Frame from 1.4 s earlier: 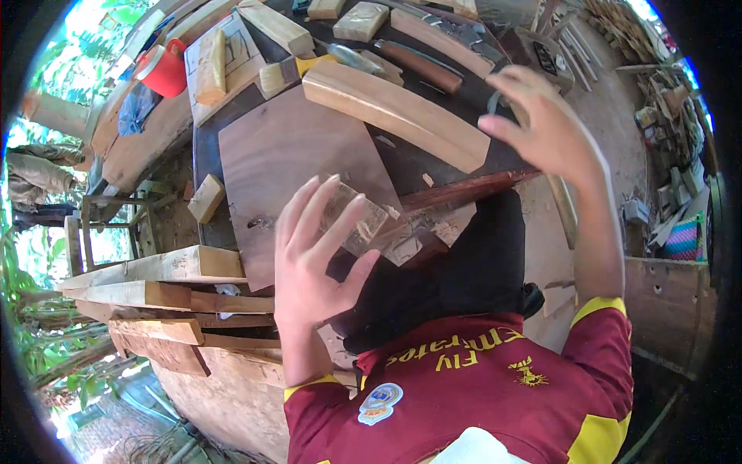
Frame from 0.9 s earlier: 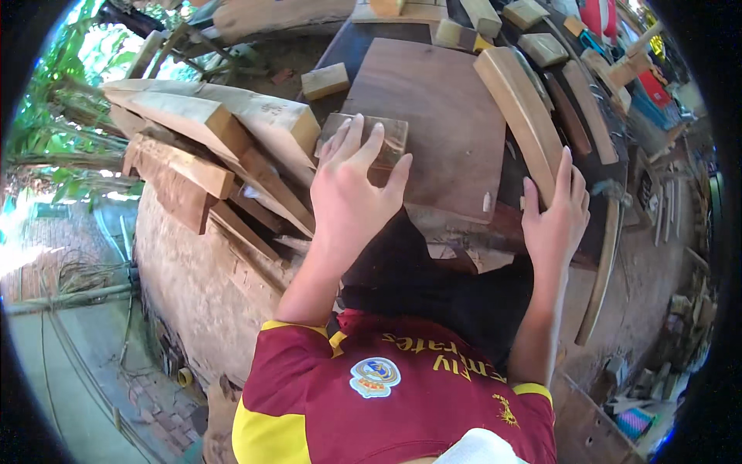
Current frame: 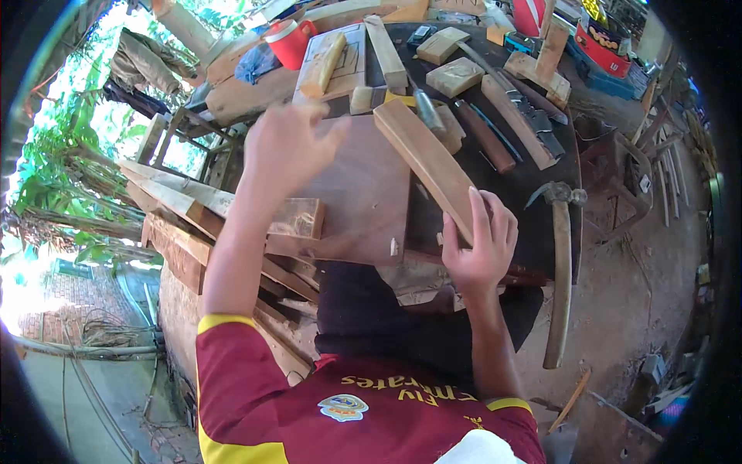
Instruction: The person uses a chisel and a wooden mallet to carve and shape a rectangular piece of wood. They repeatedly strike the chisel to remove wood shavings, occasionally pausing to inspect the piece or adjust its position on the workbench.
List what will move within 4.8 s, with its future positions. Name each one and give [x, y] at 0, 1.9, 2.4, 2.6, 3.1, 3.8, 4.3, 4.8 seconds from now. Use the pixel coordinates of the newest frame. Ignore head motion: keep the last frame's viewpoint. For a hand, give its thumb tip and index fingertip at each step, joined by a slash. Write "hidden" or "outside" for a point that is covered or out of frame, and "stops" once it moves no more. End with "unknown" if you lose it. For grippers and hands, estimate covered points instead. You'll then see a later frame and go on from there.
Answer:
long wooden club mallet: [427, 165] [262, 205] [509, 212] [519, 214] [424, 236] [527, 283] [536, 286] [530, 295]
left hand: [349, 124]/[326, 113] [264, 349]/[273, 313] [379, 335]/[378, 305] [367, 298]/[364, 272] [431, 299]/[438, 243] [319, 83]/[300, 82] [305, 53]/[317, 61] [314, 65]/[314, 71]
right hand: [453, 215]/[475, 187] [398, 99]/[391, 98] [439, 302]/[462, 255] [456, 308]/[466, 263] [432, 366]/[413, 334] [445, 359]/[462, 325] [450, 359]/[467, 317] [458, 359]/[475, 322]

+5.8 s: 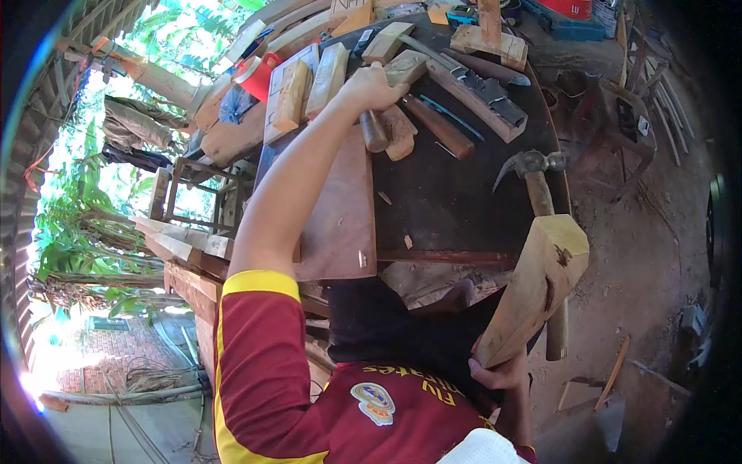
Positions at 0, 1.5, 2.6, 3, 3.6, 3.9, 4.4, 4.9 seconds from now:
long wooden club mallet: [536, 290] [537, 287] [521, 268] [522, 279] [531, 289] [524, 279] [569, 262] [639, 269]
wooden-handled chisel: [371, 123] [371, 123] [212, 177] [337, 231] [354, 240] [332, 245] [326, 240] [302, 239]
left hand: [406, 88]/[379, 66] [312, 161]/[309, 144] [225, 198]/[214, 158] [363, 255]/[344, 209] [415, 267]/[396, 217] [384, 271]/[357, 222] [357, 246]/[337, 220] [323, 244]/[304, 223]
right hand: [473, 364]/[483, 342] [453, 365]/[469, 331] [456, 343]/[475, 302] [455, 351]/[476, 305] [462, 356]/[495, 304] [453, 355]/[492, 296] [489, 333]/[546, 256] [560, 281]/[657, 211]

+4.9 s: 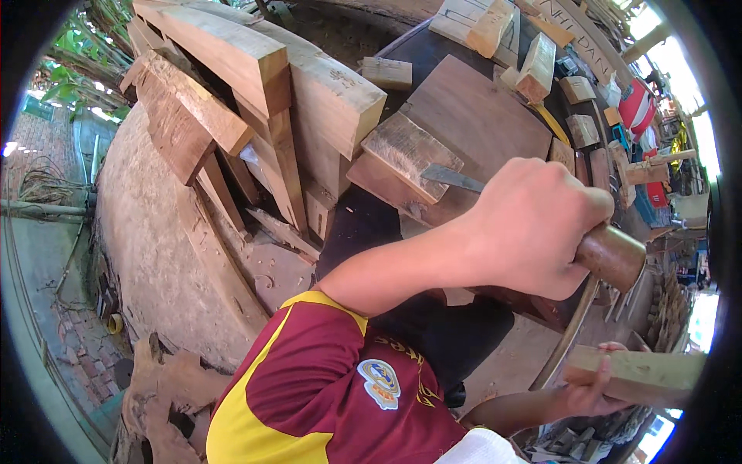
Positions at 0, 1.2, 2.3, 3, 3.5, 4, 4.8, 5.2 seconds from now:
long wooden club mallet: [638, 376] [655, 324] [615, 362] [580, 265] [575, 297] [553, 304] [532, 300] [525, 296]
rectangular brown wood block: [412, 155] [412, 155] [412, 155] [412, 155] [412, 155] [409, 147] [419, 152] [400, 135]
wooden-handled chisel: [536, 220] [532, 210] [530, 209] [489, 192] [425, 235] [384, 206] [376, 215] [353, 200]
left hand: [565, 254]/[573, 226] [566, 237]/[566, 222] [557, 237]/[559, 224] [511, 210]/[511, 196] [453, 243]/[464, 225] [432, 191]/[397, 139] [418, 201]/[406, 181] [387, 180]/[374, 165]
right hand: [610, 360]/[650, 361] [593, 327]/[646, 350] [576, 328]/[614, 345] [527, 323]/[572, 307] [514, 332]/[558, 323] [485, 332]/[524, 317] [477, 339]/[512, 308] [471, 337]/[506, 304]

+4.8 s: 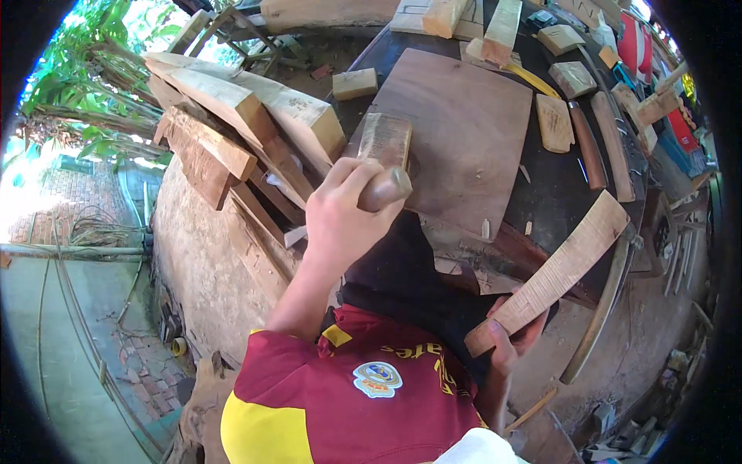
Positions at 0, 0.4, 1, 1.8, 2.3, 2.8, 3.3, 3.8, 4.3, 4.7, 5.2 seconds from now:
long wooden club mallet: [554, 276] [546, 273] [553, 249] [571, 221] [560, 193] [589, 199] [588, 206] [602, 220] [615, 221] [632, 234] [640, 340]
rectangular brown wood block: [384, 144] [370, 134] stops
wooden-handled chisel: [354, 206] [338, 198] [399, 246] [341, 242] [382, 265] [433, 248] [431, 212] [427, 208] [423, 212] [423, 206] [427, 184]
left hand: [396, 188]/[378, 172] [368, 175]/[353, 165] [437, 265]/[429, 248] [385, 248]/[360, 243] [418, 305]/[410, 284] [474, 300]/[473, 264] [478, 239]/[468, 211] [467, 238]/[458, 213] [464, 244]/[453, 215] [459, 237]/[455, 211] [464, 219]/[450, 189]
right hand: [495, 324]/[534, 288] [489, 322]/[528, 284] [492, 307]/[533, 271] [506, 283]/[551, 249] [500, 261]/[547, 229] [518, 273]/[564, 240] [522, 276]/[570, 239] [533, 283]/[580, 251] [540, 286]/[589, 250] [556, 287]/[608, 266] [564, 289]/[625, 316]

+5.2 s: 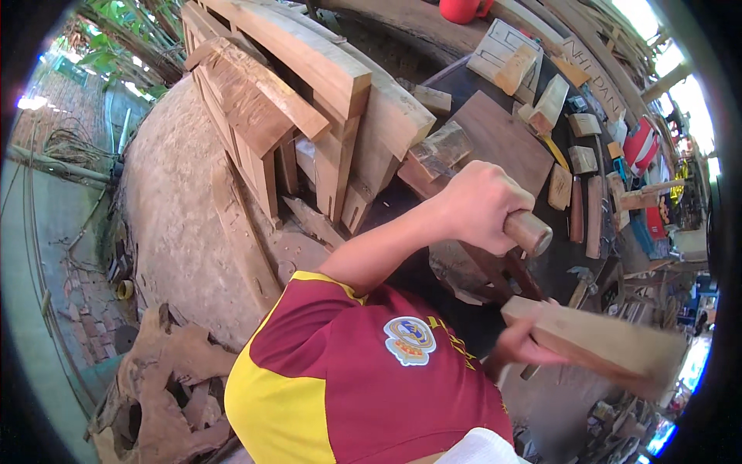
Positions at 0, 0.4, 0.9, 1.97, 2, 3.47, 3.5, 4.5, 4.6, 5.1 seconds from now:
long wooden club mallet: [594, 342] [584, 341] [554, 269] [540, 279] [538, 278] [561, 282] [536, 270] [588, 345] [578, 303] [565, 247]
left hand: [506, 235]/[505, 214] [507, 235]/[507, 214] [506, 235]/[504, 215] [504, 237]/[503, 220] [503, 238]/[503, 221] [504, 226]/[502, 211] [504, 225]/[502, 210] [504, 220]/[503, 204] [507, 215]/[505, 198] [506, 211]/[503, 198]
right hand: [543, 301]/[585, 324] [539, 302]/[576, 323] [513, 305]/[552, 306] [510, 311]/[549, 316] [509, 310]/[546, 310] [515, 304]/[552, 311] [506, 301]/[544, 302] [542, 315]/[571, 328] [518, 299]/[556, 300] [530, 296]/[565, 287]

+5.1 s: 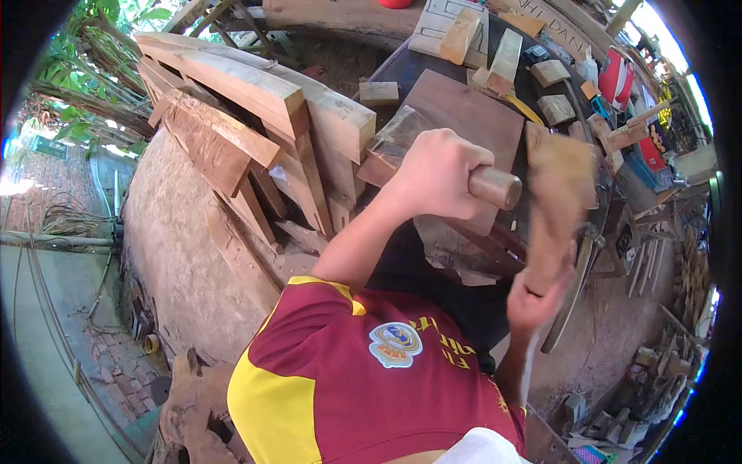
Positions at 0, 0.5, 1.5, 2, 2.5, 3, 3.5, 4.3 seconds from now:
long wooden club mallet: [556, 209] [602, 272] [535, 227] [560, 231] [581, 259] [587, 257] [566, 250] [585, 228]
wooden-handled chisel: [450, 172] [450, 176] [456, 177] [455, 180] [455, 173] [458, 176] [464, 197] [466, 185]
left hand: [475, 188]/[468, 174] [474, 195]/[468, 180] [480, 197]/[475, 184] [477, 198]/[474, 185] [479, 191]/[473, 179] [481, 191]/[475, 178] [484, 220]/[483, 208] [490, 207]/[486, 194]
right hand: [530, 269]/[565, 252] [540, 277]/[580, 275] [506, 278]/[539, 261] [513, 276]/[551, 265] [519, 277]/[560, 276] [517, 268]/[561, 260] [515, 279]/[552, 273] [526, 270]/[567, 263]

